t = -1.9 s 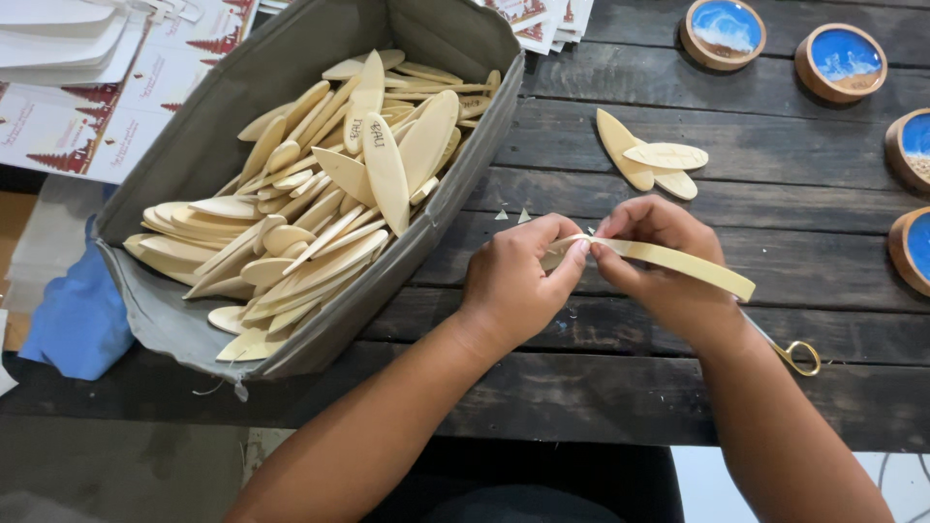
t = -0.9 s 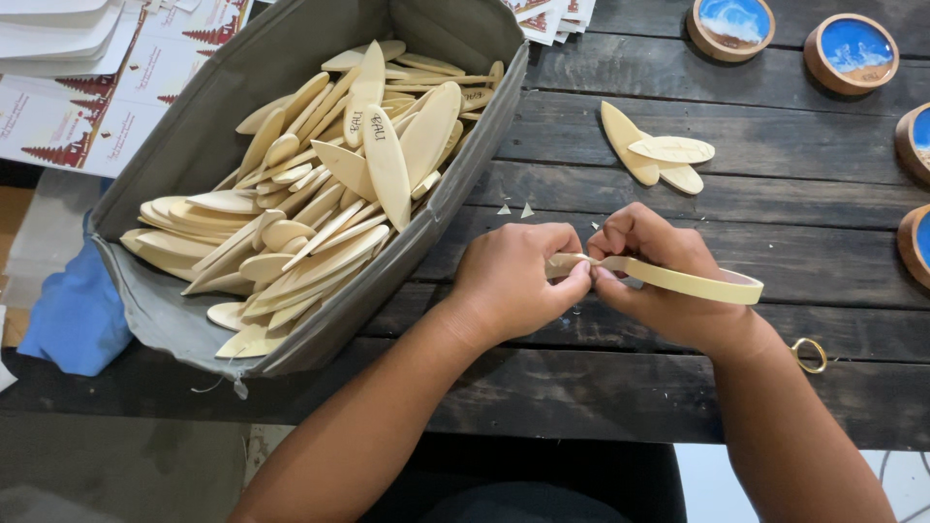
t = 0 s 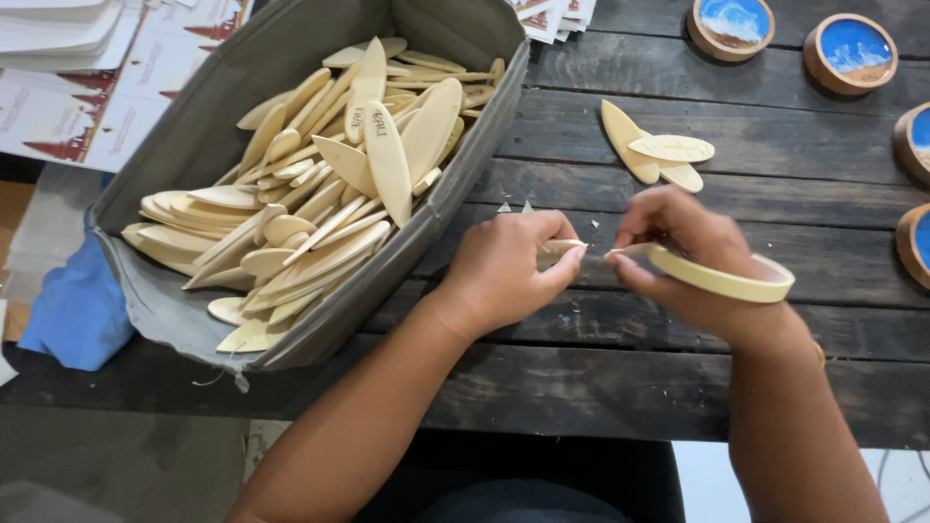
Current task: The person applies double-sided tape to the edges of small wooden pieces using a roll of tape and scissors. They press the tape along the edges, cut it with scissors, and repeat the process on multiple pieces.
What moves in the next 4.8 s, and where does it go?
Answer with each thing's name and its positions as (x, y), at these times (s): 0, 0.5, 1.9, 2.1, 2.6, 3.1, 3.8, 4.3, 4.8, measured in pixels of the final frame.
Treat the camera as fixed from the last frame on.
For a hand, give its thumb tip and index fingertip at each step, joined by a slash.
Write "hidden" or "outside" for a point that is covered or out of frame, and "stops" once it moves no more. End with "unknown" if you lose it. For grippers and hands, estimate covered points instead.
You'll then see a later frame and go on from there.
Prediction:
small wooden surfboard piece: (555, 250) (565, 244) (565, 204) (565, 202) (577, 203) (543, 204) (510, 193) (524, 204) (537, 215)
roll of double-sided tape: (721, 272) (711, 259) (695, 260) (696, 260) (702, 259) (692, 264) (665, 276) stops
left hand: (580, 255)/(566, 257) (585, 241)/(600, 237) (547, 179)/(563, 178) (535, 174)/(564, 176) (570, 193)/(579, 168) (532, 182)/(552, 177) (529, 181)/(534, 220) (529, 178)/(534, 234) (534, 188)/(562, 219)
right hand: (620, 262)/(628, 233) (598, 243)/(601, 230) (597, 219)/(605, 217) (600, 216)/(607, 214) (612, 206)/(618, 207) (586, 270)/(592, 266) (568, 327)/(575, 296) stops

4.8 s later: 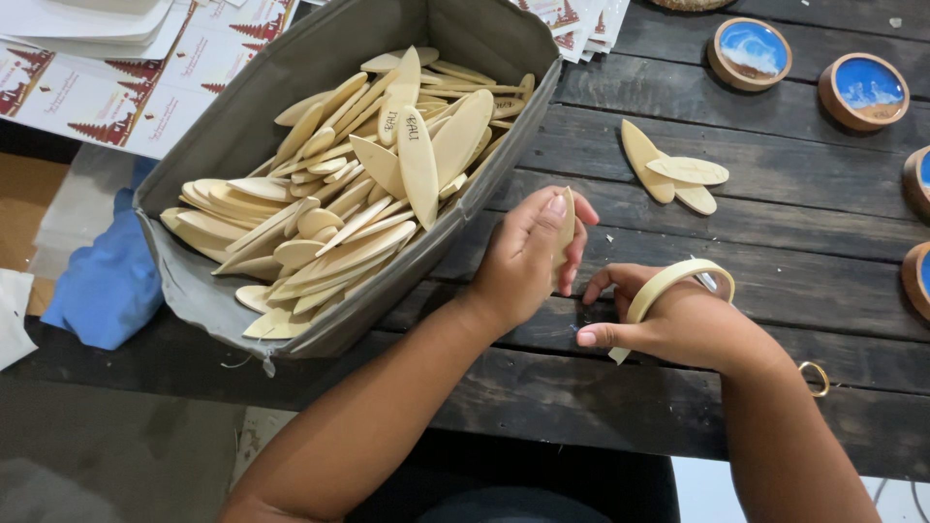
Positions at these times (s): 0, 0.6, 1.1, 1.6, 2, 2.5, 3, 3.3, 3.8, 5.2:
small wooden surfboard piece: (564, 225) (558, 222) (554, 236) (555, 242) (561, 255) (555, 252) (550, 248) (566, 240) (592, 226) (613, 209)
roll of double-sided tape: (680, 293) (681, 294) (681, 294) (681, 294) (680, 295) (679, 297) (679, 296) (681, 291) (685, 296) (633, 279)
left hand: (563, 199)/(587, 231) (562, 200)/(570, 239) (553, 197)/(568, 237) (546, 199)/(587, 228) (564, 199)/(594, 212) (559, 193)/(558, 241) (546, 186)/(569, 225) (553, 188)/(564, 230) (548, 179)/(584, 168) (561, 187)/(569, 159)
right hand: (579, 340)/(590, 311) (579, 340)/(590, 313) (579, 340)/(589, 314) (578, 339)/(590, 313) (579, 343)/(592, 311) (578, 355)/(590, 316) (579, 349)/(591, 312) (611, 277)/(612, 327) (618, 272)/(615, 326) (596, 292)/(627, 323)

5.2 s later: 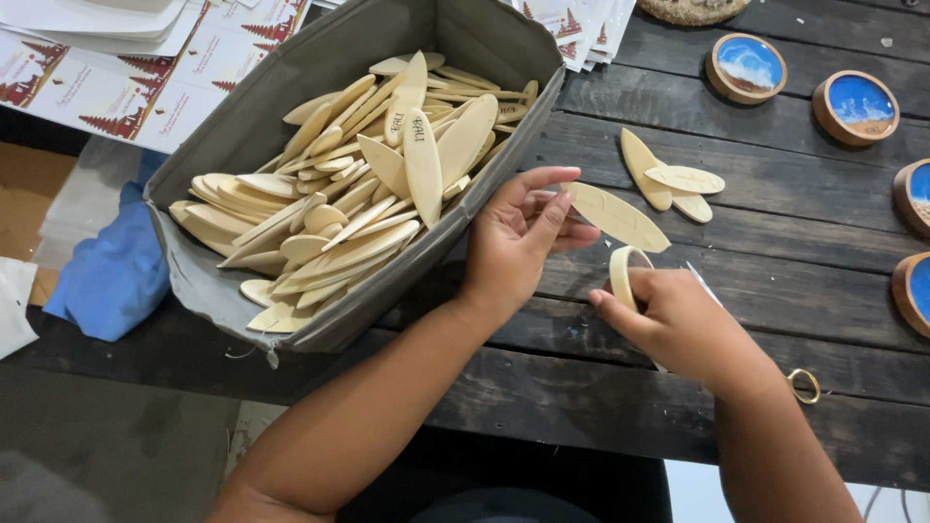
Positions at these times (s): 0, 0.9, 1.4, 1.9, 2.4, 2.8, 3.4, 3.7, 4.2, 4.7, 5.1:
small wooden surfboard piece: (615, 216) (641, 219) (604, 233) (555, 227) (549, 219) (548, 221) (539, 208) stops
roll of double-sided tape: (632, 286) (625, 305) stops
gold-handled scissors: (738, 325) (738, 325) (738, 325) (742, 347) (754, 404) (838, 388) (629, 231) (632, 221) (630, 220) (635, 219) (652, 226)
left hand: (565, 194)/(573, 167) (577, 193)/(594, 188) (633, 252)/(633, 223) (600, 233)/(573, 224) (587, 218)/(563, 212) (590, 222)/(568, 216) (582, 206)/(568, 200) stops
right hand: (597, 298)/(627, 329) (655, 228)/(649, 230) (630, 244)/(624, 262) (761, 402)/(774, 369) (762, 482)/(789, 436) (777, 455)/(766, 425) (609, 342)/(673, 291) (612, 344)/(673, 292) (608, 330)/(690, 298) (614, 311)/(695, 296) (635, 290)/(699, 295)

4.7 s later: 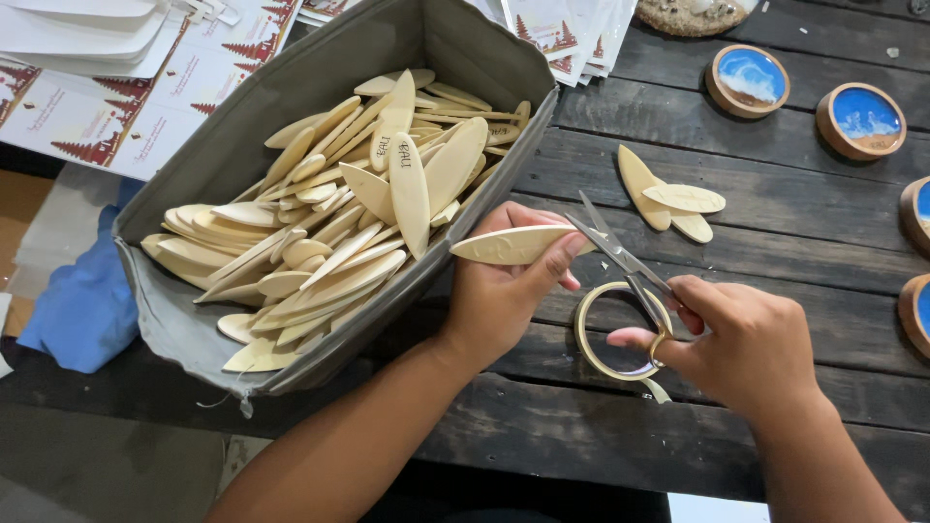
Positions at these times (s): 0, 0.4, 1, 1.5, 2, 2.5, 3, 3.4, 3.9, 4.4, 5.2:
small wooden surfboard piece: (525, 244) (529, 245) (531, 264) (534, 248) (533, 248) (525, 250) (520, 249) (525, 253) (543, 230) stops
gold-handled scissors: (631, 266) (644, 271) (647, 281) (642, 276) (635, 270) (629, 266) (636, 277) (667, 306) (643, 298) (640, 297) (632, 285)
left hand: (577, 244)/(558, 233) (580, 244)/(562, 237) (585, 268)/(599, 246) (574, 255)/(581, 234) (577, 255)/(583, 234) (570, 252)/(569, 229) (570, 252)/(573, 230) (590, 280)/(560, 246) (588, 271)/(593, 237) stops
right hand: (611, 339)/(696, 327) (632, 319)/(699, 326) (617, 377)/(673, 322) (595, 346)/(669, 306) (592, 334)/(666, 309) (590, 319)/(674, 325) (608, 321)/(676, 332) (634, 403)/(688, 350) (596, 386)/(673, 318) (592, 376)/(671, 316) (592, 352)/(674, 317)

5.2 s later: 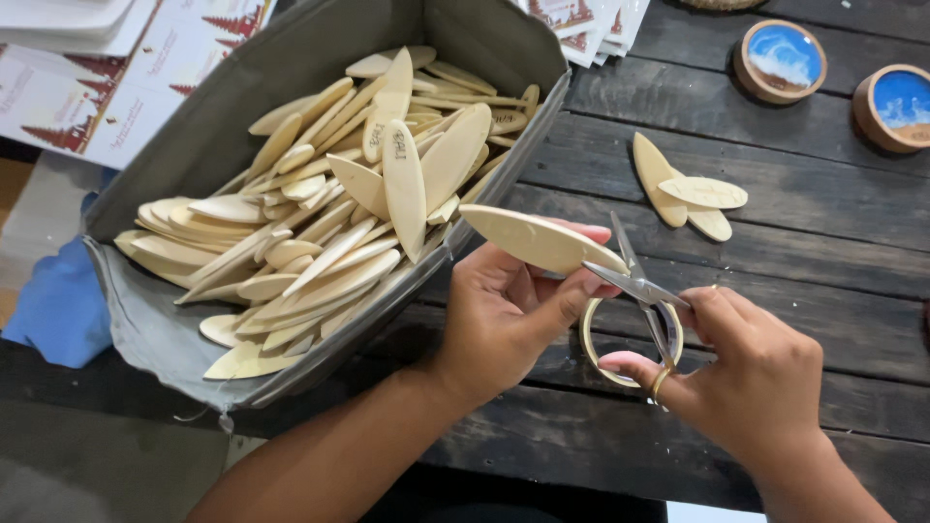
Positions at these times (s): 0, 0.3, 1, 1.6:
small wooden surfboard piece: (542, 241) (540, 248) (539, 249) (605, 241)
gold-handled scissors: (645, 293) (645, 288) (701, 265) (693, 302)
left hand: (594, 286)/(599, 247) (596, 282)/(598, 249) (589, 265)/(588, 242) (617, 275)/(628, 266)
right hand: (599, 363)/(689, 329) (601, 356)/(692, 337) (715, 316)/(757, 340) (700, 295)/(690, 281)

